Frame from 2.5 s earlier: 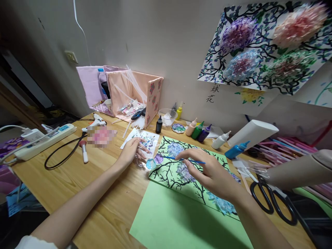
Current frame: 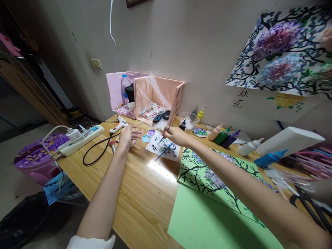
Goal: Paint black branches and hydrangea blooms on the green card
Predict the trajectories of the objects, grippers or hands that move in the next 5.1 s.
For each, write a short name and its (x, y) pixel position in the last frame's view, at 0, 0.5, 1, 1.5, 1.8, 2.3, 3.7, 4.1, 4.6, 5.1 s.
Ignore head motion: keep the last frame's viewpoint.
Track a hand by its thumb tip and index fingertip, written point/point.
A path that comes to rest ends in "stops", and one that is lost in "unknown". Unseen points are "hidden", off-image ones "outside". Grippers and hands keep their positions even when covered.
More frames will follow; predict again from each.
blue paintbrush: (163, 137) (164, 140) (167, 132) (167, 134) (166, 135) (165, 136) hidden (175, 147) stops
clear plastic paint palette: (144, 133) (144, 133) (144, 134) (143, 133) (143, 134) (141, 132) (160, 145) (174, 163) (180, 166) (200, 169)
left hand: (133, 127)/(138, 126) (133, 125)/(138, 125) (133, 127)/(138, 125) (131, 126)/(136, 124) (132, 127)/(137, 124) (130, 127)/(134, 125) (152, 131)/(156, 132) (169, 145)/(173, 147) (174, 148)/(177, 149) (187, 155)/(188, 155)
right hand: (165, 133)/(163, 137) (166, 135)/(164, 140) (167, 126)/(166, 133) (164, 131)/(164, 136) (165, 130)/(164, 135) (166, 136)/(164, 138) (185, 153)/(181, 152) (257, 146)/(252, 150) (250, 147)/(254, 152) (272, 158)/(283, 157)

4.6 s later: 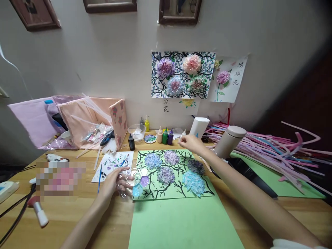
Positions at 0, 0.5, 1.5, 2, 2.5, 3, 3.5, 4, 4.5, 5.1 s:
clear plastic paint palette: (135, 184) (150, 179) (113, 200) (120, 197) stops
blue paint bottle: (193, 144) (194, 142) (154, 151) (137, 160) (191, 132) (192, 141) (191, 142) stops
green paint bottle: (165, 136) (165, 136) (165, 136) (165, 136) (165, 136) (165, 136) (165, 136) (165, 138) (142, 157) (120, 171)
left hand: (124, 169)/(128, 168) (133, 172)/(137, 170) (111, 173)/(116, 176) (111, 168)/(112, 177) (112, 166)/(113, 168) (112, 165)/(114, 167) (111, 165)/(112, 167) (109, 164)/(112, 165) (132, 178)/(128, 161) (123, 173)/(120, 171)
right hand: (179, 142)/(183, 145) (195, 144)/(200, 140) (154, 155)/(153, 142) (133, 159)/(136, 155) (187, 135)/(188, 130) (189, 141)/(191, 138) (179, 131)/(180, 125) (164, 129)/(166, 131) (147, 144)/(149, 148) (117, 168)/(120, 165)

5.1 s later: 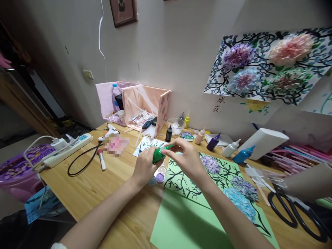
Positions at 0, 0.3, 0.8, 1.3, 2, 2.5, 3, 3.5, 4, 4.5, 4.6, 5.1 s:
green paint bottle: (159, 154) (158, 155) (158, 156) (167, 147) (161, 152) (163, 153) stops
left hand: (163, 157)/(160, 154) (162, 157)/(157, 157) (163, 160)/(162, 158) (156, 145)/(163, 145) (167, 159)/(162, 154) (167, 162)/(160, 158) stops
right hand: (163, 150)/(165, 149) (159, 151)/(163, 150) (159, 154)/(164, 152) (166, 153)/(166, 153) (160, 157)/(162, 150) (161, 160)/(168, 155) stops

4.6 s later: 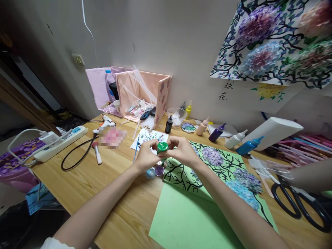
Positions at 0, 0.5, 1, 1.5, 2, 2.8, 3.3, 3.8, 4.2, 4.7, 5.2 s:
green paint bottle: (162, 147) (162, 148) (165, 143) (164, 145) (163, 149) (163, 149) (164, 147) (165, 146) (163, 149) (166, 143) (181, 132)
left hand: (165, 155)/(157, 152) (165, 154)/(157, 151) (167, 152)/(165, 147) (165, 155)/(160, 150) (164, 154)/(159, 152) (164, 154)/(159, 153) (163, 154)/(161, 152) (165, 156)/(162, 151) (166, 155)/(159, 152) (167, 152)/(164, 145) (152, 135)/(153, 134)
right hand: (159, 154)/(166, 150) (159, 154)/(167, 150) (161, 151)/(169, 144) (160, 156)/(166, 147) (160, 154)/(170, 150) (159, 155)/(169, 150) (160, 155)/(168, 148) (162, 153)/(170, 147) (161, 154)/(169, 150) (164, 150)/(171, 144) (182, 126)/(183, 126)

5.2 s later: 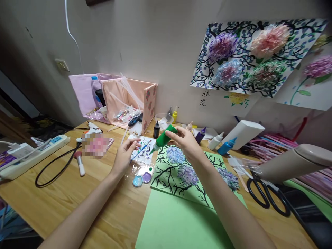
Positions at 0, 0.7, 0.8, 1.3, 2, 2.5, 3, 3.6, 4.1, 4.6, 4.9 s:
green paint bottle: (164, 138) (146, 150) (144, 149) (148, 143) (152, 148) (153, 149) (153, 147) (151, 151) stops
left hand: (139, 142)/(140, 140) (151, 155)/(150, 142) (149, 154)/(149, 143) (146, 150)/(146, 142) (154, 158)/(156, 152) (153, 158)/(156, 152) (153, 157)/(154, 150) (153, 158)/(155, 155) stops
right hand: (165, 132)/(167, 132) (152, 141)/(152, 142) (151, 142)/(150, 143) (154, 143)/(151, 138) (150, 151)/(148, 144) (150, 154)/(151, 152) (151, 153)/(150, 151) (149, 158)/(151, 153) (150, 156)/(150, 152) (152, 155)/(151, 154) (151, 157)/(152, 156)

